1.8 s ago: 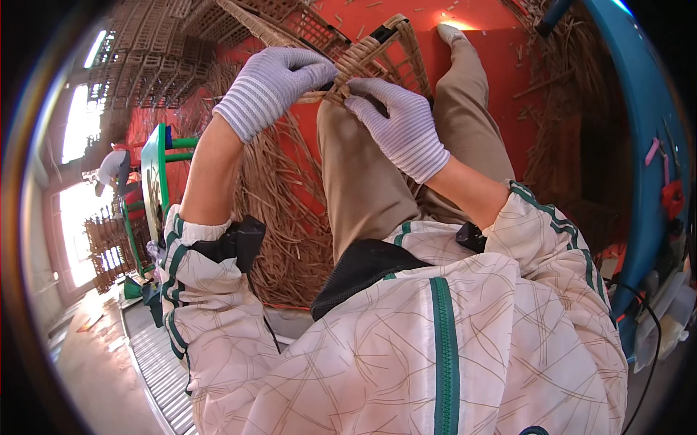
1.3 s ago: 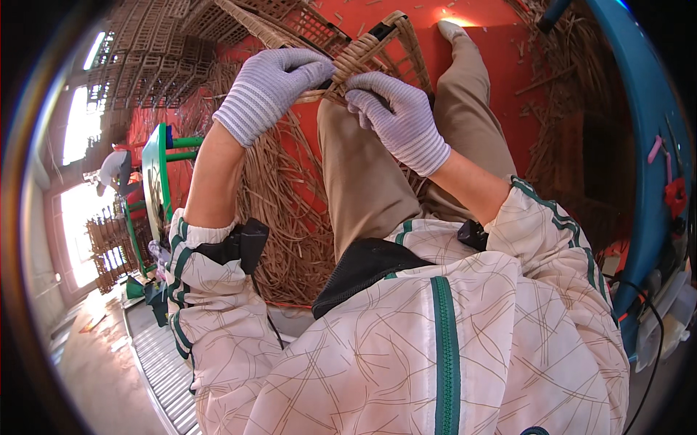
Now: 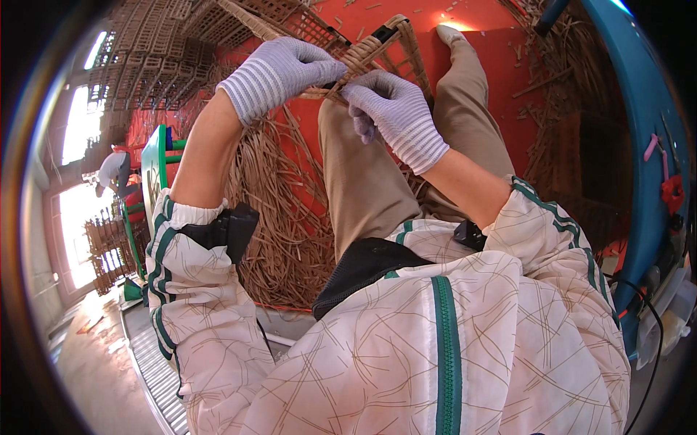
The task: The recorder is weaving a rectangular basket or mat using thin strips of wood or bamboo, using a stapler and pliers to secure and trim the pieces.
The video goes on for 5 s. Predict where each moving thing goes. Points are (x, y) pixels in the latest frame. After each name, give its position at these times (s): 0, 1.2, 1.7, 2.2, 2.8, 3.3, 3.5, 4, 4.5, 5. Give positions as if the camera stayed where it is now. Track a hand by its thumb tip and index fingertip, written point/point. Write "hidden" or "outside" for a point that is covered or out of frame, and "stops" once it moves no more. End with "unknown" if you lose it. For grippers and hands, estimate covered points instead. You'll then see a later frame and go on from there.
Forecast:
woven rectangular basket: (354, 54) (359, 56) (361, 67) (358, 79) (355, 79) (355, 67) (361, 71) (363, 67) (362, 78) (366, 70)
thin tan weaving strip: (314, 94) (319, 95) (314, 104) (310, 115) (308, 111) (304, 102) (309, 104) (311, 101) (310, 112) (310, 107)
left hand: (339, 69)/(329, 69) (343, 74)/(337, 72) (345, 86)/(328, 89) (339, 92)/(333, 94) (338, 95)/(330, 95) (335, 86)/(330, 87) (342, 87)/(337, 87) (343, 81)/(336, 80) (345, 92)/(335, 91) (347, 87)/(336, 88)
right hand: (348, 89)/(351, 97) (348, 91)/(350, 103) (350, 101)/(353, 112) (344, 110)/(352, 127) (351, 115)/(351, 118) (347, 102)/(345, 112) (348, 105)/(348, 116) (350, 100)/(351, 114) (353, 112)/(351, 118) (356, 104)/(355, 114)

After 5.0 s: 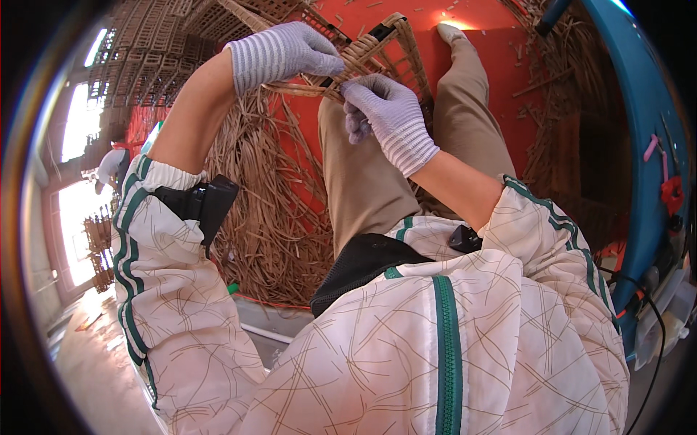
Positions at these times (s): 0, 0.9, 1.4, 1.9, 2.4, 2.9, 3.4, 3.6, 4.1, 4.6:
woven rectangular basket: (357, 52) (356, 37) (364, 37) (350, 51) (348, 55) (350, 53) (348, 52) (348, 47) (335, 55) (338, 57)
scissors with red ribbon: (671, 170) (671, 170) (670, 143) (674, 129) (626, 81) (637, 87) (660, 131) (659, 130) (651, 122) (651, 122)
thin tan weaving strip: (300, 89) (294, 85) (315, 80) (304, 80) (311, 88) (321, 90) (323, 69) (327, 73) (344, 102) (355, 87)
left hand: (337, 68)/(327, 71) (317, 64)/(304, 66) (343, 55)/(332, 61) (342, 58)/(335, 59) (341, 62)/(323, 55) (345, 61)/(321, 48) (346, 69)/(323, 63) (343, 78)/(324, 75) (351, 102)/(342, 92) (331, 78)/(314, 55)
right hand: (346, 86)/(346, 96) (633, 108)/(635, 108) (672, 146)/(676, 143) unknown

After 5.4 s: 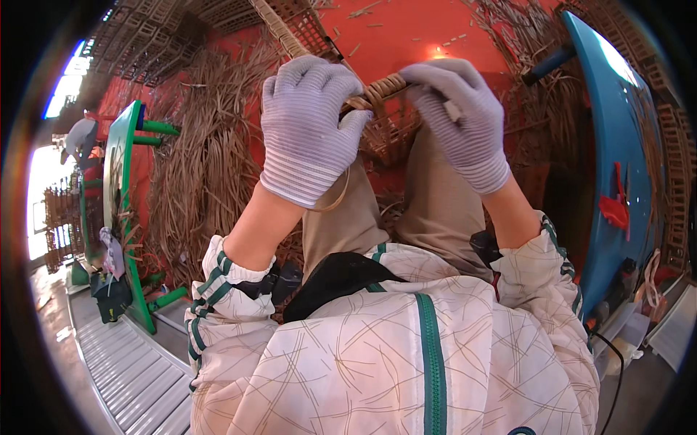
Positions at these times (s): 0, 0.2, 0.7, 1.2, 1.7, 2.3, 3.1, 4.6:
woven rectangular basket: (370, 92) (363, 84) (366, 91) (362, 88) (349, 105) (364, 104) (323, 77) (381, 85)
thin tan weaving strip: (342, 190) (367, 128) (345, 198) (353, 216) (333, 233) (336, 234) (340, 200) (374, 220)
left hand: (361, 112)/(356, 91) (360, 122)/(363, 102) (363, 104)/(362, 75) (365, 113)/(368, 78) (350, 119)/(341, 64) (354, 119)/(347, 83) (391, 119)/(367, 84) (373, 109)/(380, 71)
right hand: (417, 93)/(413, 71) (379, 121)/(372, 96) (390, 152)/(383, 144) (377, 97)/(386, 70) (355, 86)/(366, 77) (365, 69)/(367, 66) (345, 26)/(343, 34) (337, 67)/(335, 63)

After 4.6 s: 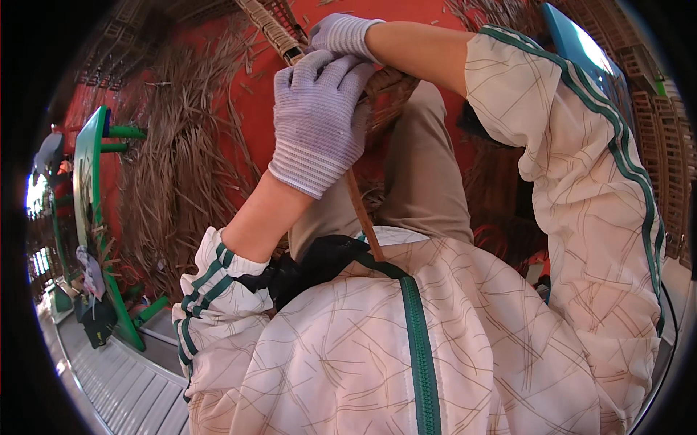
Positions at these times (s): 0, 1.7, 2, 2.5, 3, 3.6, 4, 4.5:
woven rectangular basket: (365, 76) (366, 90) (357, 83) (337, 91) (343, 95) (355, 91) (354, 83) (355, 96)
thin tan weaving strip: (362, 212) (337, 209) (353, 210) (325, 210) (321, 199) (312, 212) (312, 209) (310, 224)
left hand: (362, 103)/(371, 64) (351, 111)/(365, 76) (351, 101)/(354, 90) (332, 67)/(314, 64) (332, 85)/(335, 44) (339, 105)/(350, 69) (340, 101)/(352, 67) (340, 116)/(354, 76)
right hand: (315, 57)/(312, 53) (374, 125)/(368, 130) (378, 108)/(366, 111) (364, 108)/(353, 85) (355, 106)/(340, 80) (371, 102)/(368, 80) (344, 125)/(344, 111) (363, 125)/(356, 138)

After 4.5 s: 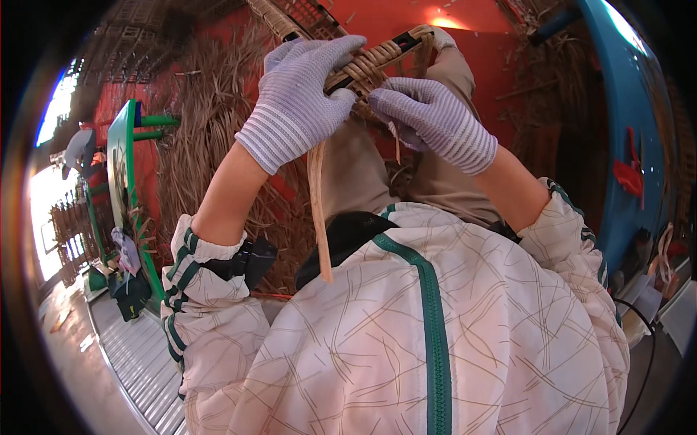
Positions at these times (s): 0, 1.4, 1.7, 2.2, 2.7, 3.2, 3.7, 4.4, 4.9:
woven rectangular basket: (362, 65) (345, 66) (342, 63) (339, 70) (355, 61) (360, 53) stops
thin tan weaving strip: (318, 207) (316, 179) (316, 174) (312, 171) (350, 197) (337, 200) (282, 195) (265, 176) (264, 172)
left hand: (348, 87)/(358, 44) (318, 40)/(310, 34) (317, 37)/(305, 34) (313, 32)/(300, 29) (340, 85)/(330, 57) (352, 76)/(342, 52) (345, 74)/(337, 54) (344, 73)/(338, 46) (342, 70)/(341, 49)
right hand: (372, 96)/(367, 111) (380, 58)/(378, 44) (367, 46)/(361, 31) (325, 44)/(336, 42) (350, 56)/(348, 53) (355, 53)/(349, 50) (387, 75)/(380, 65) (356, 97)/(357, 75) (369, 102)/(361, 93)

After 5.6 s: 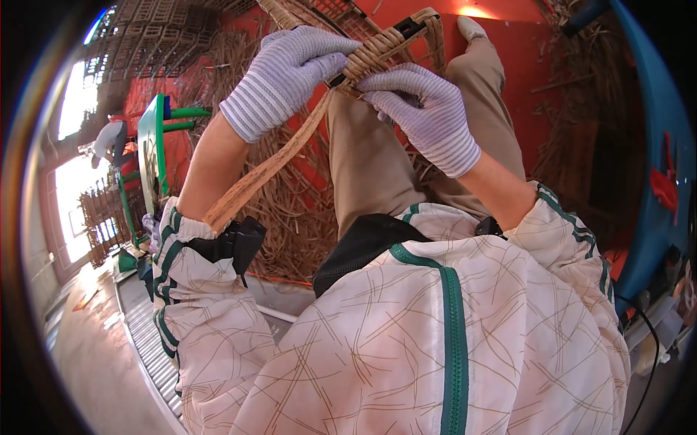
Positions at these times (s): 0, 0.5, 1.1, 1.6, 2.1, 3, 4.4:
thin tan weaving strip: (272, 165) (257, 164) (353, 95) (351, 100) (354, 100) (351, 94) (352, 94)
left hand: (340, 61)/(355, 46) (332, 89)/(351, 46) (311, 69)/(360, 48) (324, 80)/(355, 46) (335, 81)/(356, 42) stops
right hand: (372, 100)/(365, 87) (362, 89)/(361, 87) stops

